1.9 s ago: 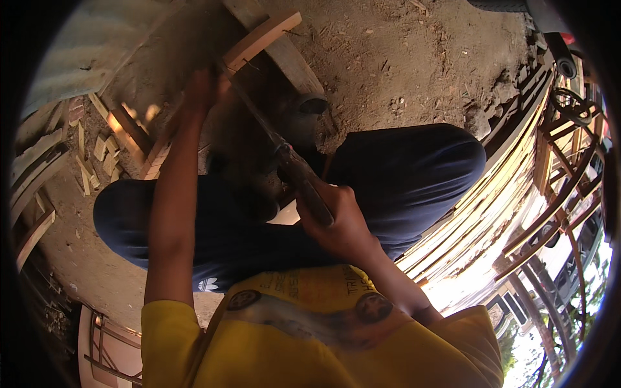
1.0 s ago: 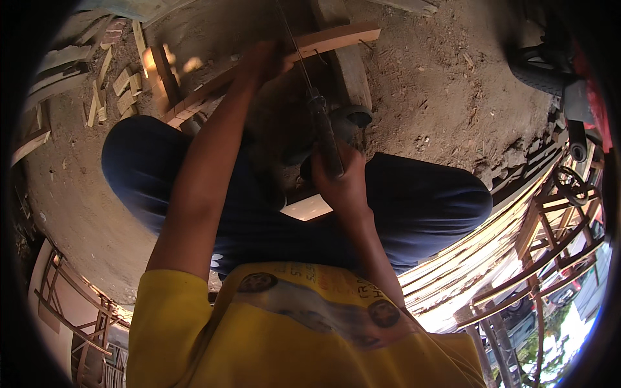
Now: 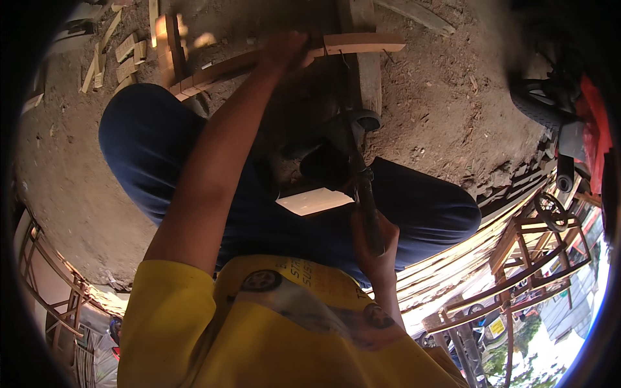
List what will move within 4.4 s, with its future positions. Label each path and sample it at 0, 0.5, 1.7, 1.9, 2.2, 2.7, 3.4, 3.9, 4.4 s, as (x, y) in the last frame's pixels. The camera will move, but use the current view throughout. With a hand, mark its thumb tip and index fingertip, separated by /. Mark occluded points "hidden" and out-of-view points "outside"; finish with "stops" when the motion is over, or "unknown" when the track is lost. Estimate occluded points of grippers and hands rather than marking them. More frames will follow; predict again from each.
hand saw with dark handle: (358, 165) (334, 113) (346, 91) (349, 121) (344, 130) (341, 121) (341, 143) (351, 129) (353, 159)
left hand: (309, 56)/(301, 43) (310, 53)/(306, 41) (309, 57)/(303, 46) (308, 57)/(302, 46) (310, 55)/(305, 42) (309, 53)/(302, 38) (305, 51)/(303, 36) (298, 51)/(296, 44) (300, 54)/(295, 45)
right hand: (353, 202)/(354, 198) (327, 160)/(334, 157) (349, 144)/(349, 154) (347, 182)/(349, 186) (339, 185)/(338, 183) (332, 167)/(331, 174) (335, 192)/(336, 200) (350, 189)/(350, 189) (354, 206)/(352, 208)

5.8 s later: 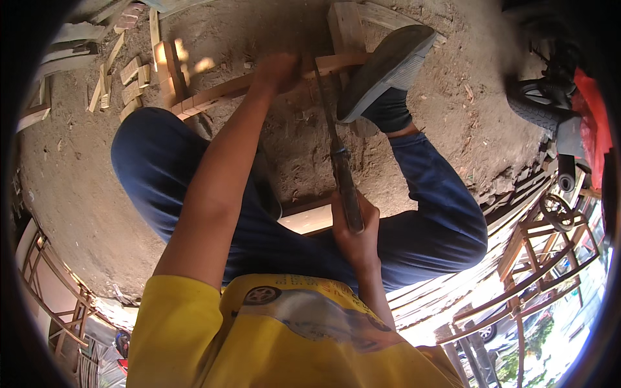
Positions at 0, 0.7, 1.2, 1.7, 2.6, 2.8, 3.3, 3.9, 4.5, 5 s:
hand saw with dark handle: (337, 145) (334, 128) (342, 180) (337, 145) (339, 140) (347, 154) (340, 174) (341, 186) (336, 119) (338, 179)
right hand: (336, 200)/(337, 207) (336, 189)/(336, 198) (338, 218)/(339, 228) (332, 198)/(334, 203) (341, 189)/(342, 195) (342, 190)/(342, 197) (338, 229)/(342, 239) (338, 223)/(342, 233) (337, 183)/(336, 191) (335, 211)/(338, 219)

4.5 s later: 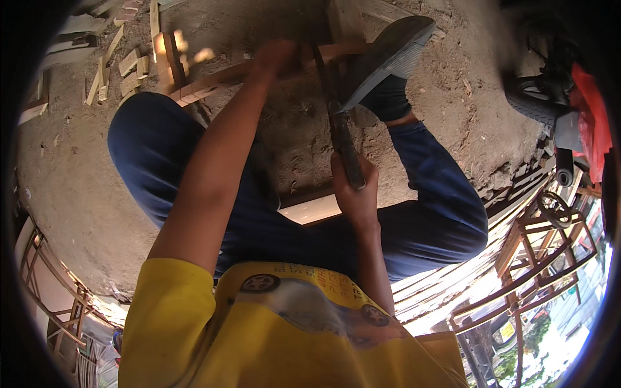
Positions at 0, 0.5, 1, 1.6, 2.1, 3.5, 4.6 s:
hand saw with dark handle: (334, 105) (337, 165) (327, 110) (332, 155) (336, 116) (321, 125) (330, 109)
right hand: (335, 169)/(335, 178) (335, 197)/(337, 206) (324, 163)/(326, 172) (328, 192)/(333, 174) (332, 152)/(333, 156) (320, 183)/(322, 183) (321, 164)/(325, 170)

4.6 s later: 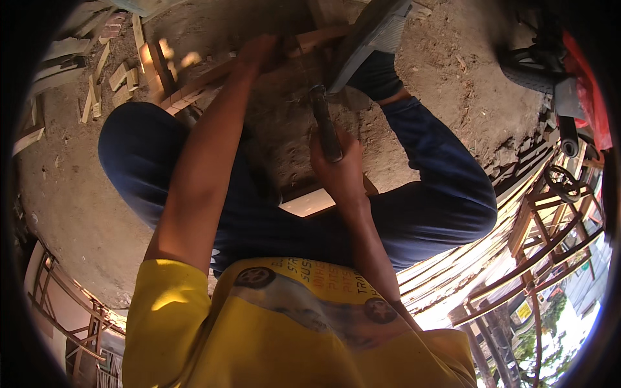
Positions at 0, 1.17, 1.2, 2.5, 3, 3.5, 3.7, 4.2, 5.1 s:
hand saw with dark handle: (317, 94) (318, 100) (322, 121) (330, 117) (310, 76) (336, 156) (312, 81) (315, 124) (343, 90)
right hand: (313, 151)/(319, 157) (328, 158)/(327, 155) (329, 170)/(329, 167) (333, 158)/(338, 171) (317, 128)/(320, 142) (336, 187)/(338, 184) (317, 134)/(320, 139) (321, 175)/(325, 177) (341, 140)/(340, 146)

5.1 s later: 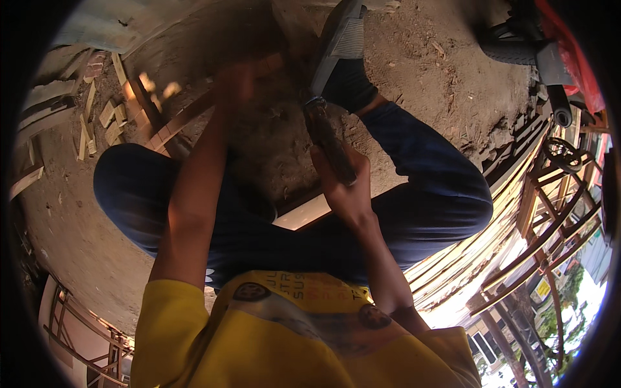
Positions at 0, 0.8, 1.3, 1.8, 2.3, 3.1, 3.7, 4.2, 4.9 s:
hand saw with dark handle: (310, 102) (288, 124) (287, 131) (291, 144) (291, 147) (289, 138) (279, 143) (289, 137) (291, 145)
left hand: (252, 78)/(249, 65) (264, 78)/(256, 65) (259, 77)/(253, 68) (262, 79)/(252, 69) (260, 67)/(252, 67) (260, 67)/(251, 70) (259, 67)/(252, 66) (251, 68)/(247, 71) (254, 64)/(250, 70)
right hand: (315, 152)/(316, 158) (286, 161)/(290, 164) (291, 175)/(296, 178) (295, 188)/(297, 187) (296, 193)/(298, 189) (291, 178)/(295, 181) (281, 185)/(286, 183) (289, 176)/(294, 176) (291, 177)/(295, 180)

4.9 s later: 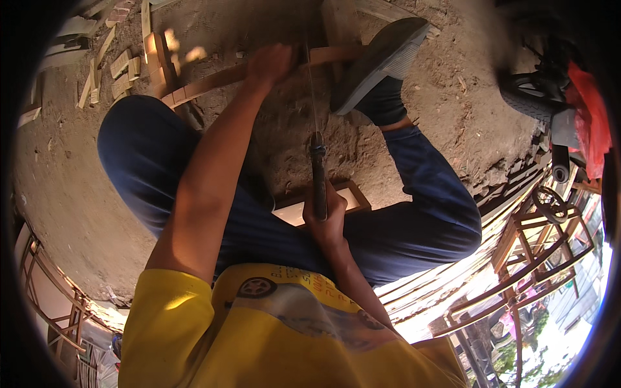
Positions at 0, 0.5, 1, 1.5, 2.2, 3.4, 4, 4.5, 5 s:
hand saw with dark handle: (316, 143) (321, 107) (337, 167) (334, 124) (323, 138) (321, 94) (330, 146) (316, 89) (330, 173)
left hand: (291, 52)/(284, 57) (299, 48)/(288, 57) (300, 44)/(291, 50) (304, 45)/(294, 53) (300, 45)/(290, 51) (298, 50)/(292, 48) (296, 47)/(291, 47) stops
right hand: (309, 174)/(311, 177) (317, 156)/(319, 166) (330, 192)/(332, 199) (333, 171)/(334, 175) (315, 184)/(320, 193) (318, 152)/(320, 159) (323, 177)/(325, 180) (312, 144)/(313, 149) (321, 200)/(323, 208)

